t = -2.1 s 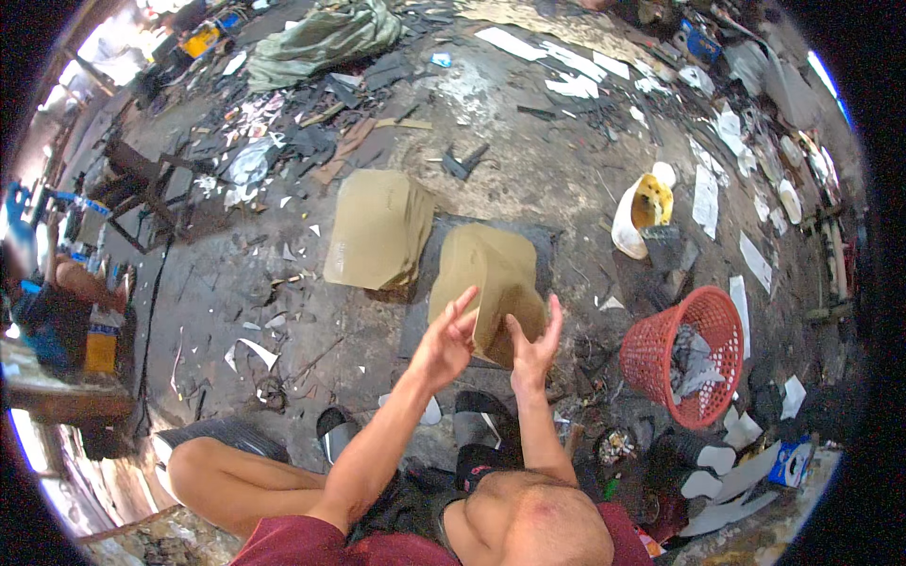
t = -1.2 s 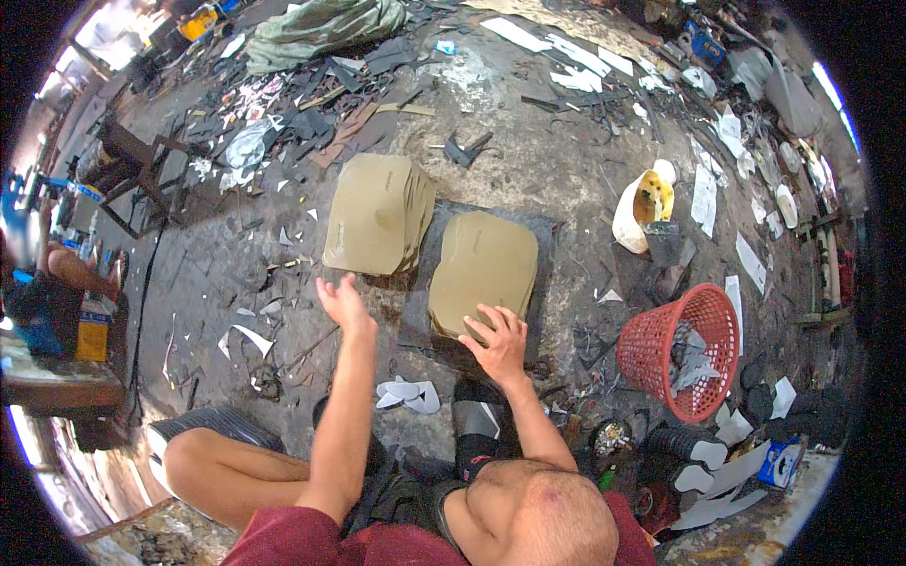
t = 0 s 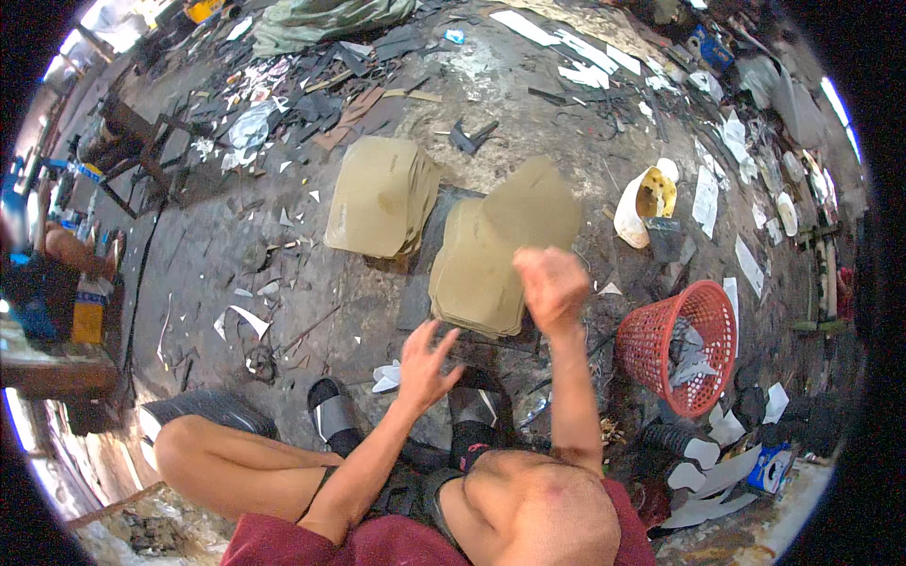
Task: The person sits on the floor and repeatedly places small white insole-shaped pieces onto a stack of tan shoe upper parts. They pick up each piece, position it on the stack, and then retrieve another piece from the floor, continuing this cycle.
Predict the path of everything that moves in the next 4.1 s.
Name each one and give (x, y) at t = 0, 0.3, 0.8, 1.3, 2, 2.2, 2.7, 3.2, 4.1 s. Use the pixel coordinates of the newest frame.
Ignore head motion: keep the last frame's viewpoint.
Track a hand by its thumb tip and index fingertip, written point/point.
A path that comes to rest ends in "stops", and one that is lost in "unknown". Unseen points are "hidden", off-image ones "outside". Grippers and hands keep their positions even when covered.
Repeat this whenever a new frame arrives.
tan shoe upper sheet: (532, 209) (487, 263) (487, 263) (487, 263) (487, 263) (487, 263) (489, 228) (481, 255) (474, 250)
small white insole-shaped piece: hidden (412, 343) (419, 343) (391, 329) (355, 311) (408, 301) (485, 296) (482, 295) hidden
small white insole-shaped piece: hidden hidden (436, 333) (439, 324) (393, 331) stops
left hand: (460, 367)/(453, 330) (419, 363)/(401, 337) (436, 352)/(424, 329) (401, 341)/(387, 325) (356, 317)/(347, 312) (407, 317)/(403, 308) (481, 316)/(481, 303) (472, 320)/(480, 301) (482, 332)/(479, 317)
right hand: (526, 265)/(524, 262) (455, 339)/(471, 304) (442, 336)/(439, 331) (456, 329)/(458, 321) (434, 354)/(435, 339) (474, 338)/(478, 323) (512, 294)/(514, 283) (520, 285)/(521, 278) (493, 308)/(493, 303)

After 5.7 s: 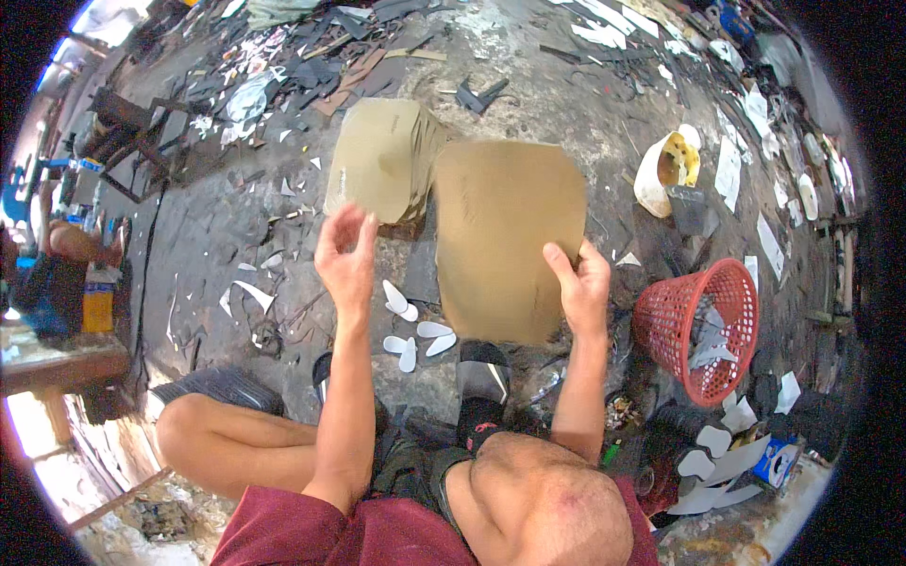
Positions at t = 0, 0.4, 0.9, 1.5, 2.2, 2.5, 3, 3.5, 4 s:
tan shoe upper sheet: (508, 238) (500, 214) (500, 214) (506, 167) (489, 207) (488, 207) (483, 222) (500, 251) (448, 211)
small white insole-shaped piece: (398, 300) (399, 282) (390, 262) (497, 260) (493, 268) (489, 271) hidden hidden hidden
left hand: (390, 244)/(381, 228) (405, 291)/(396, 287) (387, 275)/(382, 266) (489, 279)/(491, 265) (482, 288)/(491, 269) (492, 297)/(493, 281) (458, 269)/(439, 254) (473, 293)/(470, 275) (436, 223)/(422, 199)
right hand: (541, 257)/(543, 243) (420, 315)/(425, 289) (462, 301)/(462, 288) (531, 247)/(531, 240) (515, 268)/(518, 262) (502, 265)/(506, 261) (488, 299)/(491, 275) (523, 277)/(522, 259) (521, 263)/(528, 239)

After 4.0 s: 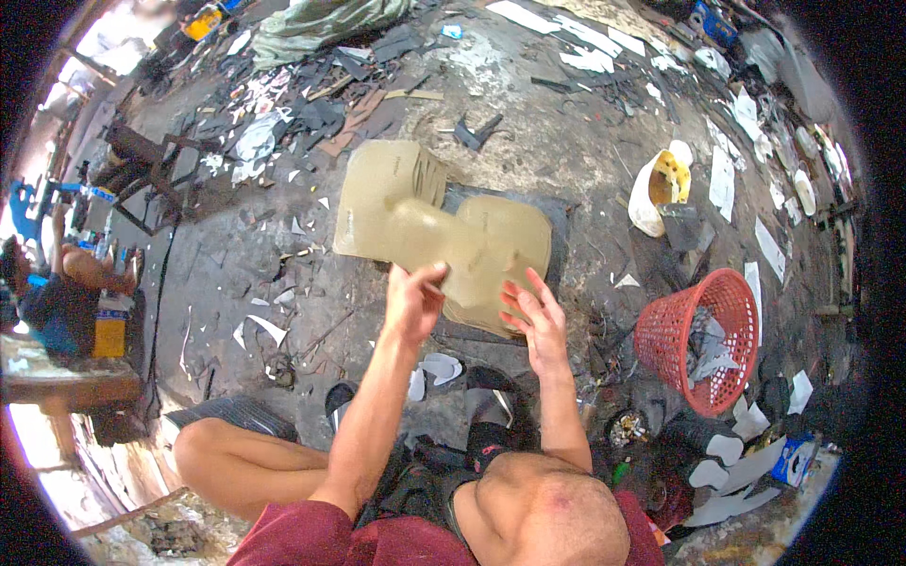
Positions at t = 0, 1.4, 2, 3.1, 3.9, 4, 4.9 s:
tan shoe upper sheet: (450, 252) (381, 199) stops
tan shoe upper sheet: (510, 233) (510, 233) (510, 233) (540, 148) (496, 263) (496, 263) (497, 211)
small white insole-shaped piece: hidden hidden hidden hidden (426, 347) (433, 341) (494, 296)
left hand: (438, 264)/(425, 242) (492, 376)/(483, 339) (477, 355)/(477, 333) (478, 323)/(482, 300) (423, 339)/(418, 334) (429, 335)/(422, 326) (490, 309)/(488, 305)
right hand: (521, 298)/(526, 275) (459, 325)/(466, 292) (474, 293)/(479, 286) (592, 185)/(583, 166) (451, 352)/(448, 339) (451, 356)/(446, 347) (515, 289)/(515, 277)

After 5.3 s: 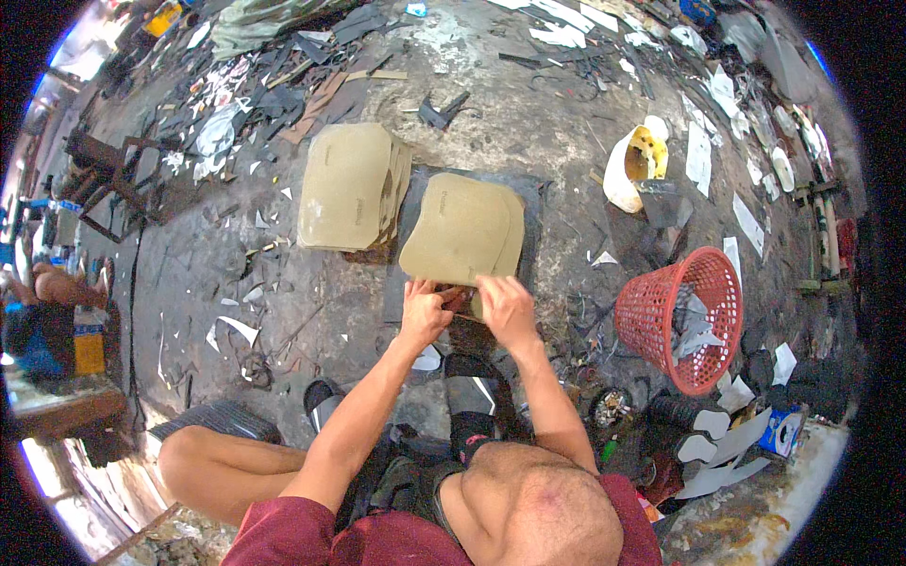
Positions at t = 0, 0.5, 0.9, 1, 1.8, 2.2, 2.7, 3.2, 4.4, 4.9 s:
tan shoe upper sheet: (457, 229) (457, 228) (457, 236) (463, 239) (468, 262) (464, 254) (468, 244) (468, 244) (457, 234) (456, 233)
small white insole-shaped piece: hidden hidden hidden hidden hidden (421, 354) (423, 356) (404, 336) hidden hidden
left hand: (454, 305)/(459, 289) (467, 308)/(464, 299) (431, 284)/(413, 277) (433, 279)/(410, 258) (430, 310)/(425, 296) (402, 295)/(404, 259) (418, 352)/(413, 341) (401, 331)/(406, 331) (458, 310)/(457, 296) (457, 303)/(460, 292)
right hand: (486, 289)/(483, 278) (478, 287)/(479, 277) (472, 313)/(474, 296) (463, 323)/(466, 293) (490, 294)/(481, 276) (496, 314)/(498, 288) (494, 298)/(508, 276) (449, 327)/(448, 314) (480, 301)/(478, 284) (481, 299)/(479, 286)

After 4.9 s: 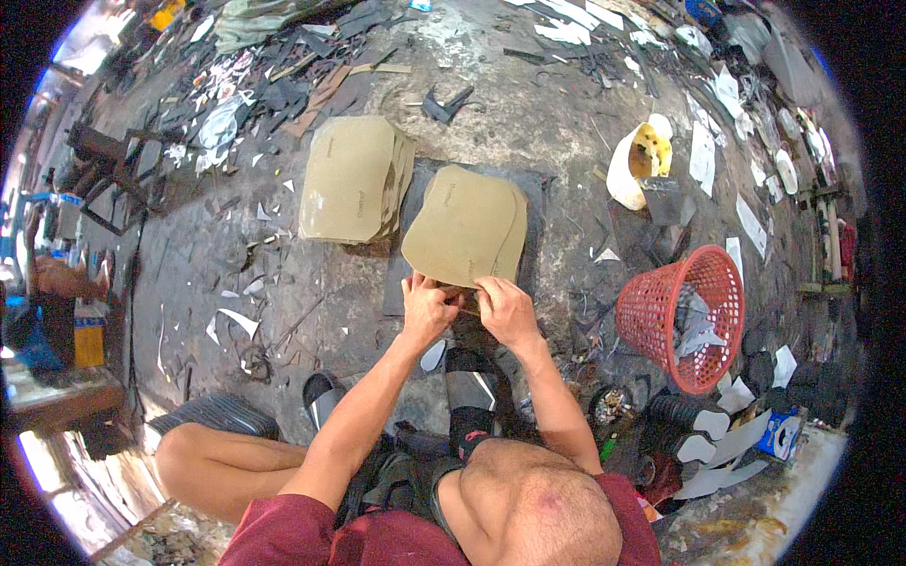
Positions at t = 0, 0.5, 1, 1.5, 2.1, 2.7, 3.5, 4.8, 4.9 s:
tan shoe upper sheet: (459, 226) (458, 232) (470, 244) (460, 262) (348, 175) stops
tan shoe upper sheet: hidden hidden hidden (479, 195) (479, 195) (465, 239) (468, 229) (472, 237) (472, 237)
small white insole-shaped piece: hidden hidden hidden hidden (429, 358) (429, 358) hidden (444, 310) (453, 295)
left hand: (458, 298)/(461, 287) (467, 312)/(458, 300) (457, 289)/(439, 269) (431, 280)/(434, 266) (335, 201)/(326, 196) (485, 347)/(467, 308) (463, 305)/(457, 276) (443, 324)/(434, 315) (450, 308)/(443, 301)
right hand: (483, 293)/(481, 281) (479, 300)/(477, 288) (501, 271)/(503, 256) (489, 290)/(486, 264) (476, 294)/(479, 281) (503, 196)/(511, 191) (469, 261)/(472, 263) (495, 304)/(499, 288) (503, 299)/(503, 282)

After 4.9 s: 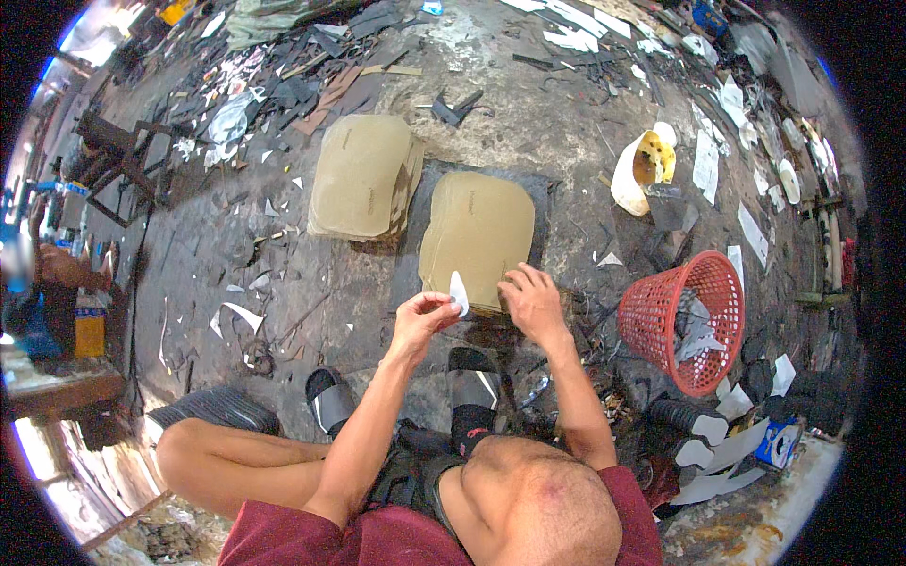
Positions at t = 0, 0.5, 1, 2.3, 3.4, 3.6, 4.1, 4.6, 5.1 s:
tan shoe upper sheet: (478, 238) (493, 236) (464, 234) (474, 239) (474, 239) (473, 238) (473, 238) (473, 238) (487, 207)
small white insole-shaped piece: (459, 294) (489, 284) hidden hidden hidden hidden hidden hidden hidden
small white insole-shaped piece: (383, 376) (383, 376) (383, 376) (383, 376) (387, 371) (408, 358) (387, 311) (448, 330) (478, 273)
left hand: (455, 307)/(448, 300) (480, 295)/(477, 287) (465, 307)/(466, 290) (451, 277)/(431, 259) (394, 370)/(372, 354) (409, 346)/(399, 335) (382, 305)/(376, 302) (437, 334)/(432, 323) (471, 292)/(472, 280)
right hand: (507, 300)/(508, 283) (533, 251)/(534, 254) (478, 300)/(476, 287) (478, 300)/(484, 275) (503, 244)/(538, 221) (457, 301)/(468, 279) (433, 345)/(435, 340) (462, 320)/(465, 308) (528, 247)/(523, 244)

